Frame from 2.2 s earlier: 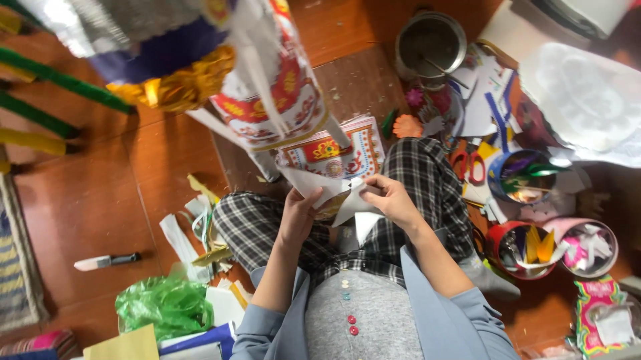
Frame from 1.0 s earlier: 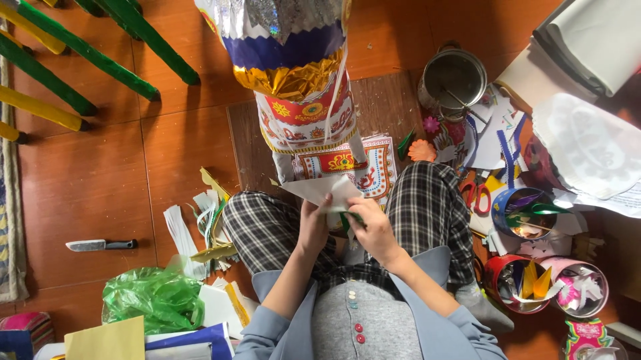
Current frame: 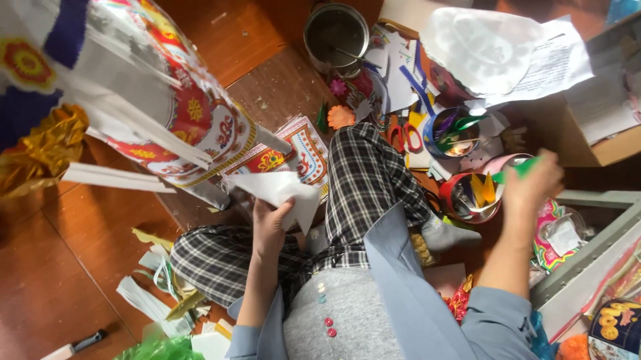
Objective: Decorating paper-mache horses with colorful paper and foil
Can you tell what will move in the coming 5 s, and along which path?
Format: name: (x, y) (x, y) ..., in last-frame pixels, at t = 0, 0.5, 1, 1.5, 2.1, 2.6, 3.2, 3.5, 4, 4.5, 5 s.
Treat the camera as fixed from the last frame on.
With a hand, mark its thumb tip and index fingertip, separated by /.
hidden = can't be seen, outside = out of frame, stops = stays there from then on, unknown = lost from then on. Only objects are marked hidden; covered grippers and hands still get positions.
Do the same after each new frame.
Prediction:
green paper triangle: (517, 170) (492, 188) stops
white paper triangle: (270, 187) (248, 223) (223, 232) (227, 226) (225, 224) (222, 226) (215, 224) (248, 227) (259, 215) stops
white paper triangle: (306, 202) (290, 220) (298, 180) (285, 146) stops
left hand: (292, 198)/(277, 182) (262, 223)/(256, 210) (228, 225)/(228, 213) (234, 225)/(231, 218) (238, 226)/(240, 222) (217, 228)/(224, 224) (216, 222)/(220, 212) (247, 221)/(251, 225) (240, 234)/(232, 212) (229, 232)/(226, 215) (231, 228)/(229, 215)
right hand: (500, 168)/(532, 154) (274, 216)/(269, 207) (289, 186)/(283, 186) (273, 182)/(259, 158) (234, 222)/(214, 216) (238, 230)/(239, 224) (239, 223)/(219, 214) (246, 215)/(232, 200) (250, 185)/(251, 183) (248, 189)/(252, 188) (249, 191)/(252, 189)

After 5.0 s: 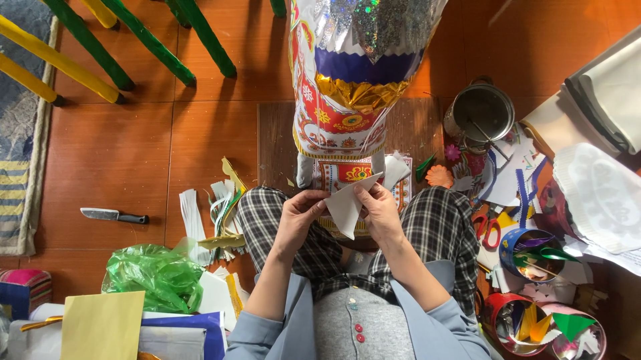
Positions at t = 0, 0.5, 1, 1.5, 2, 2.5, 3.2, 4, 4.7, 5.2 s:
white paper triangle: (348, 204) (338, 198) (331, 223) (325, 230) (337, 213) (341, 219) (344, 205) (342, 217) (372, 199) (347, 212)
left hand: (323, 201)/(327, 191) (335, 199)/(335, 193) (315, 224)/(328, 220) (326, 222)/(335, 208) (344, 218)/(346, 228) (343, 215)/(353, 225) (343, 211)/(344, 226) (348, 205)/(346, 207) (340, 224)/(343, 225) (352, 206)/(351, 209)
right hand: (352, 183)/(354, 183) (355, 192)/(356, 189) (363, 211)/(356, 209) (351, 208)/(339, 214) (339, 203)/(337, 196) (345, 196)/(348, 194) (348, 193)/(350, 193) (346, 194)/(346, 197) (384, 175)/(384, 179) (368, 184)/(362, 182)

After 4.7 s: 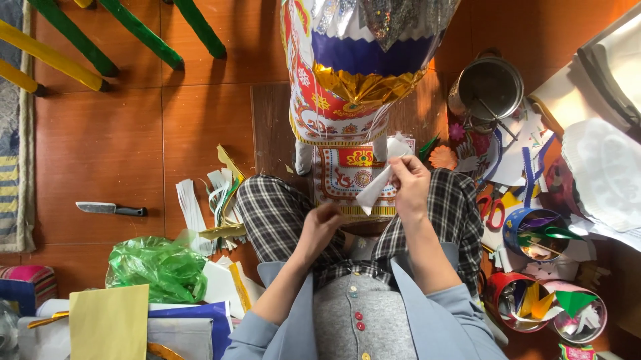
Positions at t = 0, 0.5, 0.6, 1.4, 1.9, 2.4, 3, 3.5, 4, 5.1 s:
white paper triangle: (375, 189) (349, 203) (349, 203) (329, 193) (321, 181) (331, 195) (315, 191) (343, 197) (342, 195) (345, 200)
white paper triangle: hidden hidden hidden hidden hidden hidden (360, 194) (362, 192) (349, 181) (365, 184)
left hand: (342, 215)/(344, 216) (353, 197)/(353, 200) (353, 194)/(353, 197) (317, 163)/(320, 164) (329, 183)/(317, 166) (322, 182)/(324, 175) (303, 191)/(317, 186) (339, 203)/(340, 189) (338, 194)/(335, 198) (339, 201)/(339, 202)
right hand: (386, 163)/(386, 168) (370, 174)/(363, 172) (354, 185)/(350, 185) (346, 209)/(342, 205) (346, 206)/(346, 205) (343, 204)/(350, 204) (362, 204)/(369, 199) (348, 204)/(347, 198) (349, 195)/(354, 184) (354, 191)/(357, 189)

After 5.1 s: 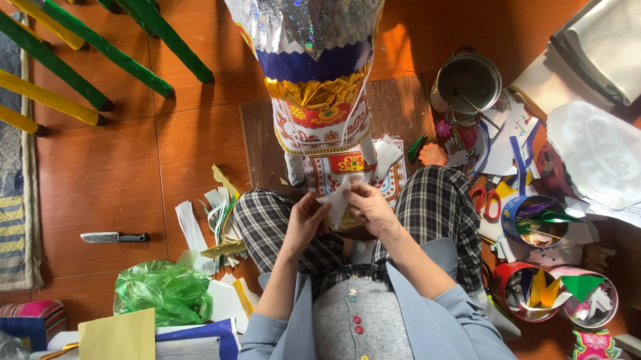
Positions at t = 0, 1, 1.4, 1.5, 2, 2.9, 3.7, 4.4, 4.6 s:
white paper triangle: (337, 202) (328, 210) (335, 184) (340, 183) (355, 170) (368, 179) (359, 177) (352, 183) (349, 183)
left hand: (330, 204)/(330, 205) (329, 202)/(329, 190) (323, 196)/(326, 187) (328, 197)/(327, 182) (328, 196)/(333, 194) (337, 196)/(344, 196) (346, 187)/(346, 197) (341, 194)/(343, 201) (336, 195)/(340, 202)
right hand: (344, 193)/(347, 190) (331, 213)/(333, 206) (336, 213)/(333, 203) (339, 205)/(338, 194) (366, 200)/(369, 192) (384, 200)/(397, 175) (478, 225)/(477, 223) (479, 227)/(473, 227) (490, 227)/(487, 222)

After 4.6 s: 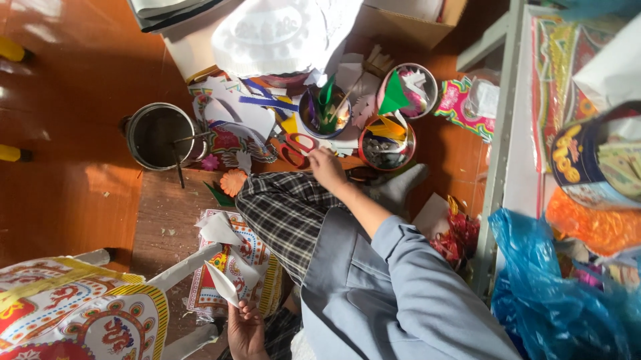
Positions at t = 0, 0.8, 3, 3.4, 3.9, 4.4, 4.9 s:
white paper triangle: (222, 284) (247, 267) hidden (259, 287) (238, 331) outside outside
round blue cookie tin: (599, 160) (599, 160) (619, 138) (601, 137) (273, 191) outside outside
stack of folded white papers: (623, 130) hidden hidden hidden (257, 196) outside outside
bundle of banknotes: (623, 165) hidden hidden (624, 137) (292, 205) outside outside
left hand: (229, 302)/(238, 300) (251, 284)/(254, 284) (260, 299)/(255, 282) (255, 307)/(258, 304) (246, 350)/(250, 346) outside outside
right hand: (311, 157)/(307, 156) (401, 98)/(408, 93) (588, 125)/(595, 118) (545, 123)/(564, 128) (288, 251)/(309, 250) outside outside

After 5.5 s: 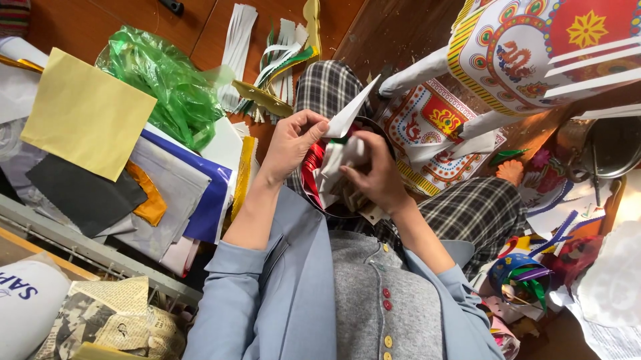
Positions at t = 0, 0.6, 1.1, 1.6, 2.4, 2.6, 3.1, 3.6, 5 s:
white paper triangle: (349, 112) (350, 112) (352, 113) (354, 115) (364, 120) (364, 121) (374, 132) (377, 136) (355, 110)
stack of folded white papers: (343, 165) (340, 181) (350, 202) (346, 214) (342, 221) stops
bundle of green foil cutouts: hidden (339, 152) (339, 152) (339, 152) (335, 163) (337, 161) (340, 166) (344, 175) (341, 174)
left hand: (330, 123)/(333, 123) (330, 123)/(331, 124) (331, 124)/(333, 125) (333, 125)/(335, 125) (342, 130)/(344, 131) (342, 130)/(343, 132) (350, 139)/(351, 137) (355, 144)/(352, 142) (332, 130)/(333, 131)
right hand: (341, 169)/(357, 130) (355, 196)/(355, 187) (362, 239)/(353, 190) (366, 225)/(350, 208) (342, 186)/(344, 182) (343, 184)/(346, 182) (347, 182)/(351, 178) (347, 180)/(348, 174) (342, 177)/(341, 175)

